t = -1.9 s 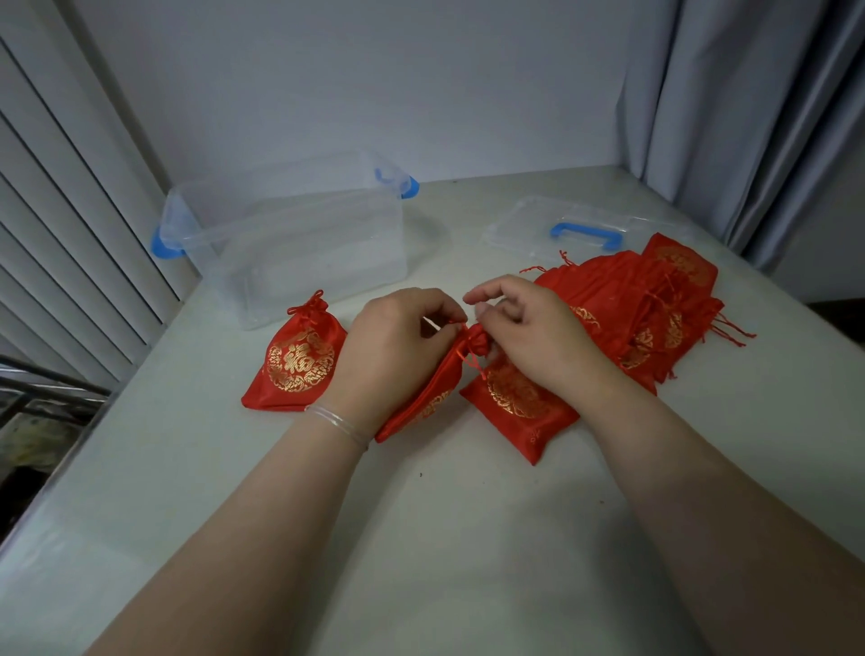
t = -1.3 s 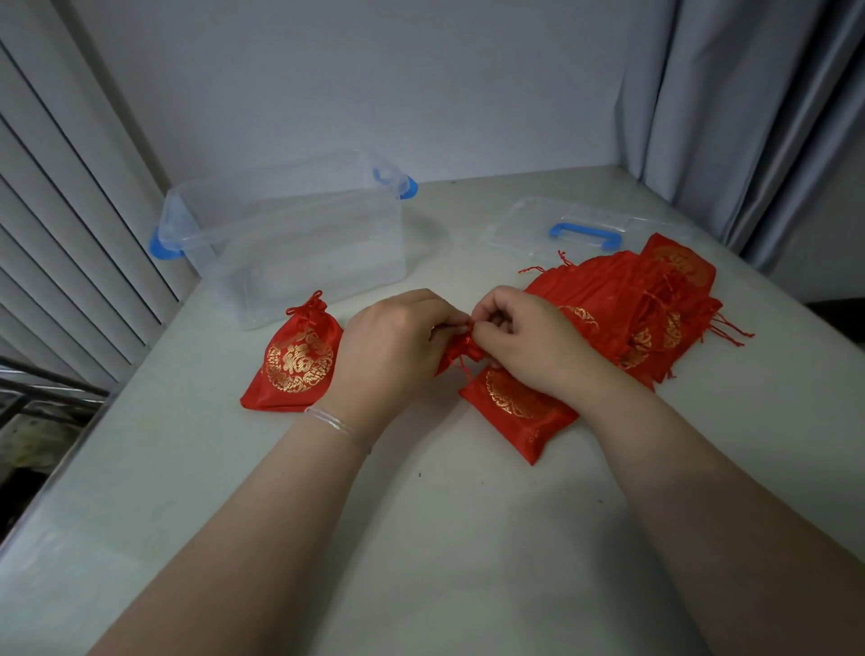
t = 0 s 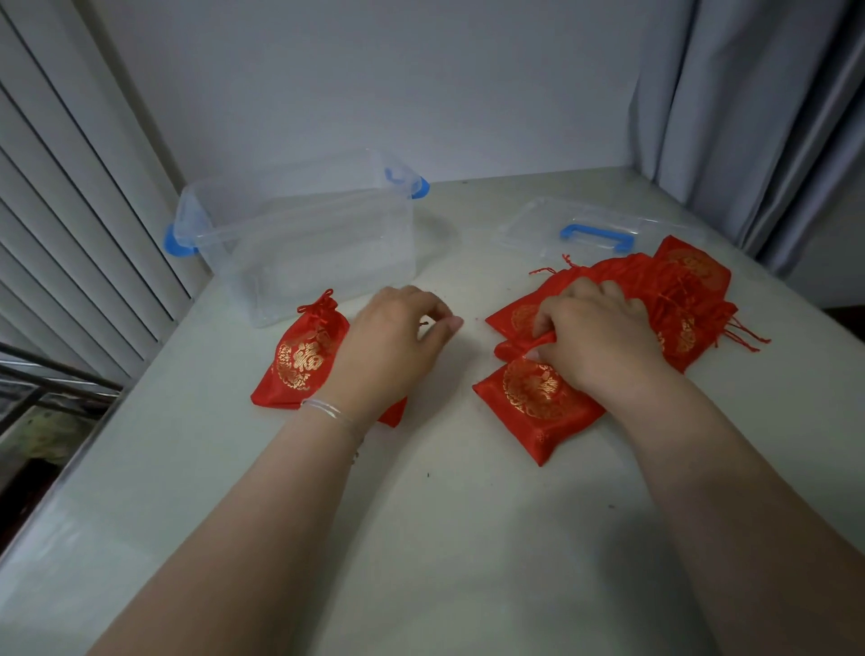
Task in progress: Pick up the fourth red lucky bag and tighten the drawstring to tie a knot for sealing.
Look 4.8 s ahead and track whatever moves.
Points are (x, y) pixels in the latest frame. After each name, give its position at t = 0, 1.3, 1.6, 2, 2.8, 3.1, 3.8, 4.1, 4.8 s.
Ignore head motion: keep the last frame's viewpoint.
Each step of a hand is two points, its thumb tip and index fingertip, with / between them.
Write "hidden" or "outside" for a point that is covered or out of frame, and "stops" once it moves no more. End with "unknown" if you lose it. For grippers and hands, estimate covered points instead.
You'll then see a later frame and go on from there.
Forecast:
red lucky bag with gold emblem: (537, 396) (455, 370) (453, 356) (473, 345) (473, 397) (479, 397) (460, 388) (459, 389) (470, 398)
left hand: (458, 317)/(450, 321) (422, 279)/(430, 294) (381, 279)/(416, 292) (382, 275)/(412, 290) (453, 283)/(453, 295) (477, 344)/(477, 308) (443, 328)/(463, 305) (435, 327)/(461, 294) (470, 319)/(467, 322)
right hand: (522, 342)/(532, 322) (504, 310)/(517, 331) (539, 266)/(540, 284) (585, 222)/(599, 253) (449, 345)/(454, 345) (468, 302)/(460, 316) (459, 308)/(440, 320) (482, 289)/(465, 303) (536, 265)/(525, 275)

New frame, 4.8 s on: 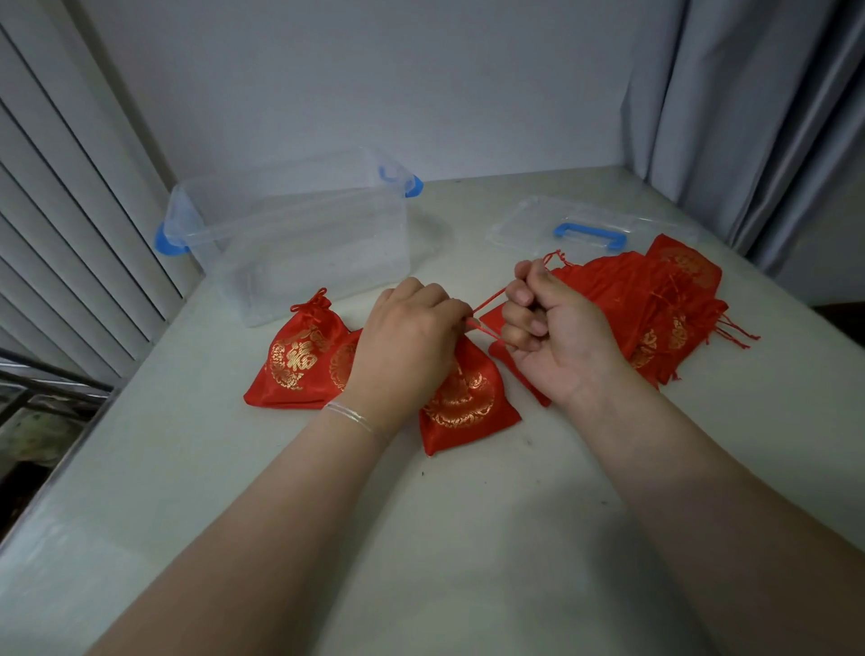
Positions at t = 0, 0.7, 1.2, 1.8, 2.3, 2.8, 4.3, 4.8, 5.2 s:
red lucky bag with gold emblem: (464, 396) (469, 368) (468, 386) (451, 387) (472, 371) (471, 388) (460, 397) (429, 386) (432, 385)
left hand: (464, 318)/(461, 321) (450, 320)/(454, 301) (452, 313)/(462, 302) (456, 301)/(454, 303) (453, 306)/(453, 322) (481, 302)/(476, 312) (469, 327)/(467, 330) (455, 297)/(454, 300) (445, 314)/(445, 310)
right hand: (529, 264)/(518, 273) (502, 264)/(488, 287) (468, 310)/(456, 303) (471, 322)/(470, 318) (496, 308)/(502, 307) (481, 308)/(476, 306) (476, 289)/(480, 317) (476, 284)/(478, 312) (447, 317)/(460, 332)

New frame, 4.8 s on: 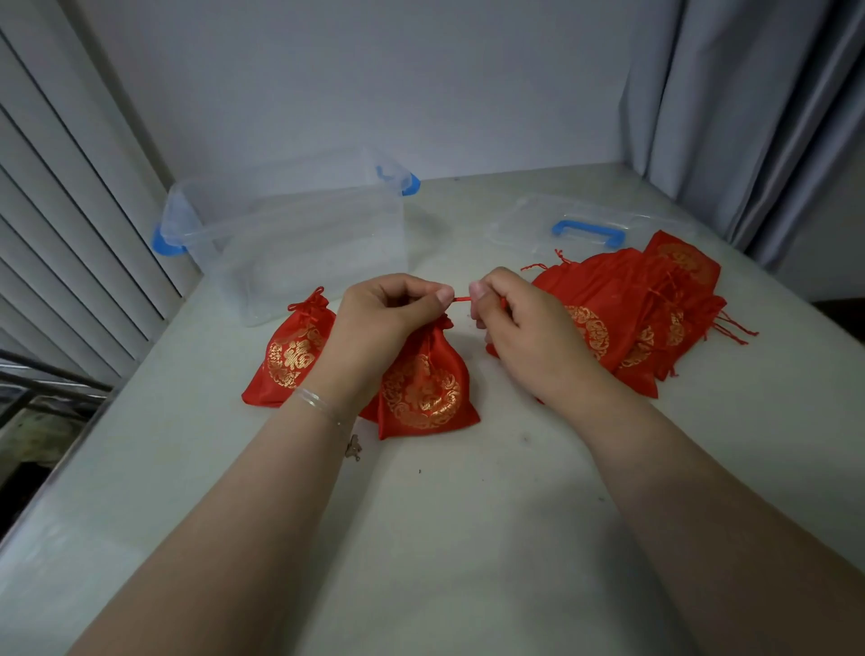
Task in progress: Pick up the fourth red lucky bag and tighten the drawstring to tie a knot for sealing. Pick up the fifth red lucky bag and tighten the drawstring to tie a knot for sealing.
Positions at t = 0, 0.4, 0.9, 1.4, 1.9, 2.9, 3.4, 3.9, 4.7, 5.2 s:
red lucky bag with gold emblem: (426, 384) (429, 383) (445, 389) (442, 389) (443, 389) (443, 362) (403, 314) (371, 308) stops
red lucky bag with gold emblem: (589, 329) (589, 329) (589, 329) (589, 329) hidden hidden hidden (584, 321) (480, 336) (468, 366)
left hand: (451, 295)/(450, 297) (441, 312)/(441, 307) (459, 319)/(463, 309) (448, 307)/(456, 304) (457, 306)/(466, 299) (445, 303)/(446, 301) (372, 262)/(354, 253) (386, 291)/(382, 276) (449, 311)/(464, 313) (432, 285)/(457, 297)
right hand: (472, 281)/(474, 310) (443, 314)/(456, 330) (463, 317)/(457, 320) (459, 304)/(461, 310) (473, 316)/(463, 312) (485, 313)/(493, 311) (519, 288)/(528, 279) (504, 342)/(536, 312) (495, 259)/(500, 302) (479, 297)/(472, 302)

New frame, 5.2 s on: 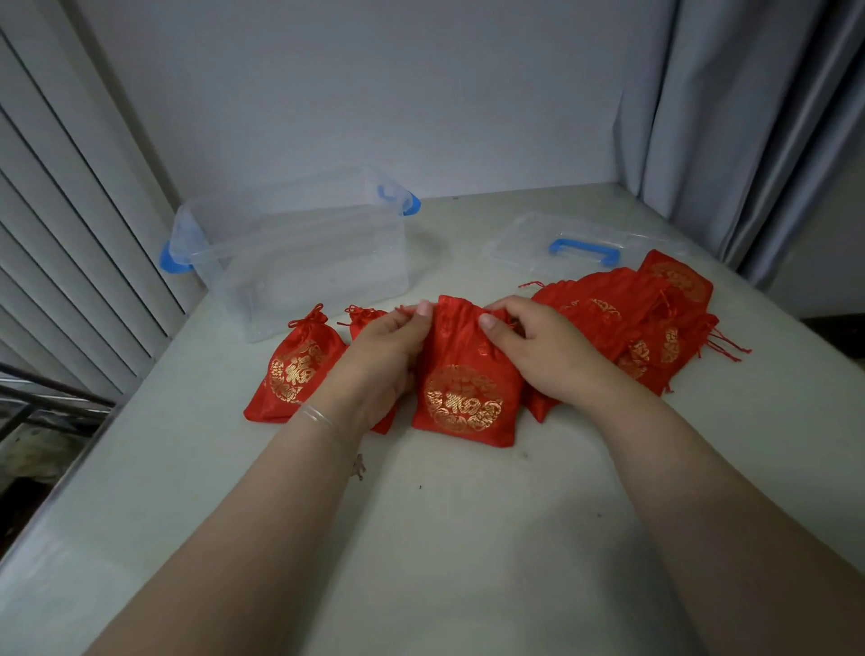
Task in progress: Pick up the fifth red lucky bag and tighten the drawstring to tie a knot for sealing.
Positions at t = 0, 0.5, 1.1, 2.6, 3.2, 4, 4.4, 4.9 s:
red lucky bag with gold emblem: (466, 383) (454, 364) (468, 352) (427, 415) (430, 403) (457, 415) (461, 402) (467, 407)
left hand: (431, 303)/(456, 314) (353, 279)/(388, 295) (363, 254)/(387, 281) (457, 333)/(469, 327) (442, 329)/(441, 321) (461, 340)/(473, 328) (456, 328)/(460, 336) (488, 348)/(476, 351)
right hand: (477, 315)/(471, 319) (506, 290)/(499, 302) (558, 239)/(558, 252) (465, 333)/(460, 342) (503, 285)/(489, 297) (473, 339)/(460, 335) (491, 332)/(485, 329) (491, 330)/(487, 335)

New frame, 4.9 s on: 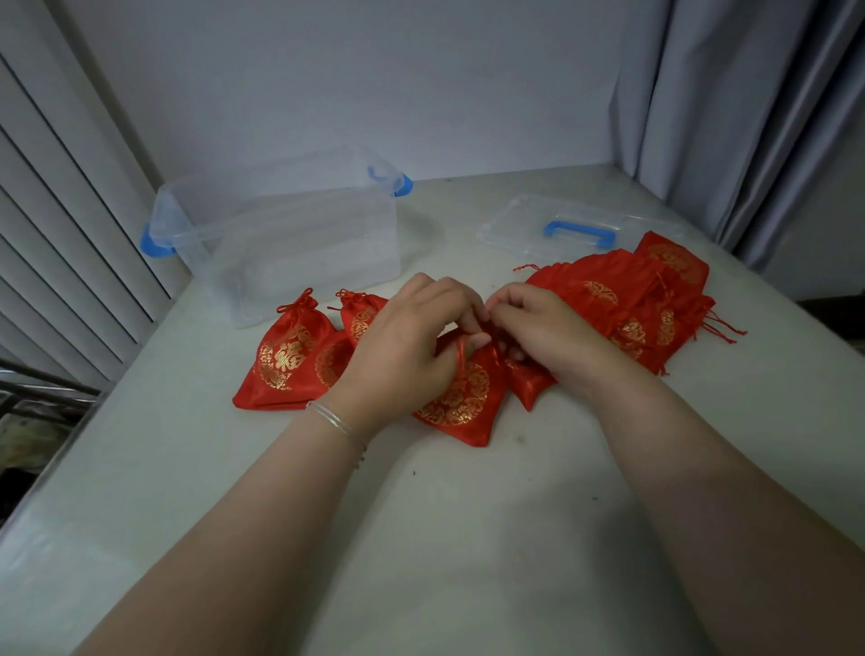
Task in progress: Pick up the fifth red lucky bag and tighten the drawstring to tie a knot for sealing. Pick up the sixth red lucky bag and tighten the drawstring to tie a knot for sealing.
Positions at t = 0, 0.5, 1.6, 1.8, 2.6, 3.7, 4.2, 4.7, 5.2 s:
red lucky bag with gold emblem: (462, 392) (446, 396) (457, 403) (453, 394) (455, 390) (453, 398) (456, 383) (391, 319) (358, 302)
red lucky bag with gold emblem: (528, 376) (528, 376) (528, 376) (528, 376) (528, 376) (528, 376) (528, 376) (528, 376) (535, 353)
left hand: (483, 331)/(472, 335) (447, 304)/(423, 309) (460, 329)/(466, 327) (450, 312)/(456, 311) (448, 320)/(451, 315) (454, 321)/(456, 321) (460, 317)/(451, 303) (374, 293)/(337, 247) (416, 294)/(411, 276)
right hand: (487, 313)/(482, 318) (457, 317)/(451, 314) (457, 313)/(451, 334) (463, 305)/(468, 322) (463, 315)/(460, 309) (470, 329)/(466, 326) (480, 303)/(478, 299) (509, 308)/(527, 284) (543, 315)/(555, 301)

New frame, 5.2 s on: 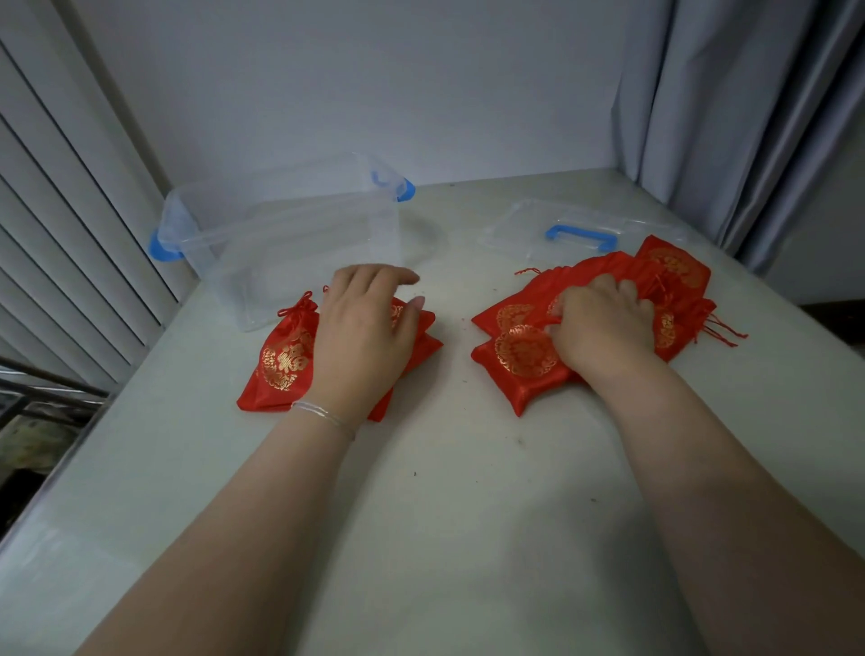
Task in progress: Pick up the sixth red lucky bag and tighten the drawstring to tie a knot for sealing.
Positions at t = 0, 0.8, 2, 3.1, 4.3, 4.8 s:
red lucky bag with gold emblem: (531, 354) (439, 374) (470, 369) (445, 387) (459, 378) (446, 380)
left hand: (417, 297)/(413, 280) (434, 303)/(446, 323) (482, 312)/(493, 319) (453, 312)/(462, 320) (441, 310)/(456, 298) (441, 309)/(457, 306)
right hand: (543, 317)/(555, 304) (470, 313)/(479, 328) (473, 310)/(486, 322) (466, 312)/(461, 320) (465, 311)/(451, 306) (468, 319)/(460, 320)

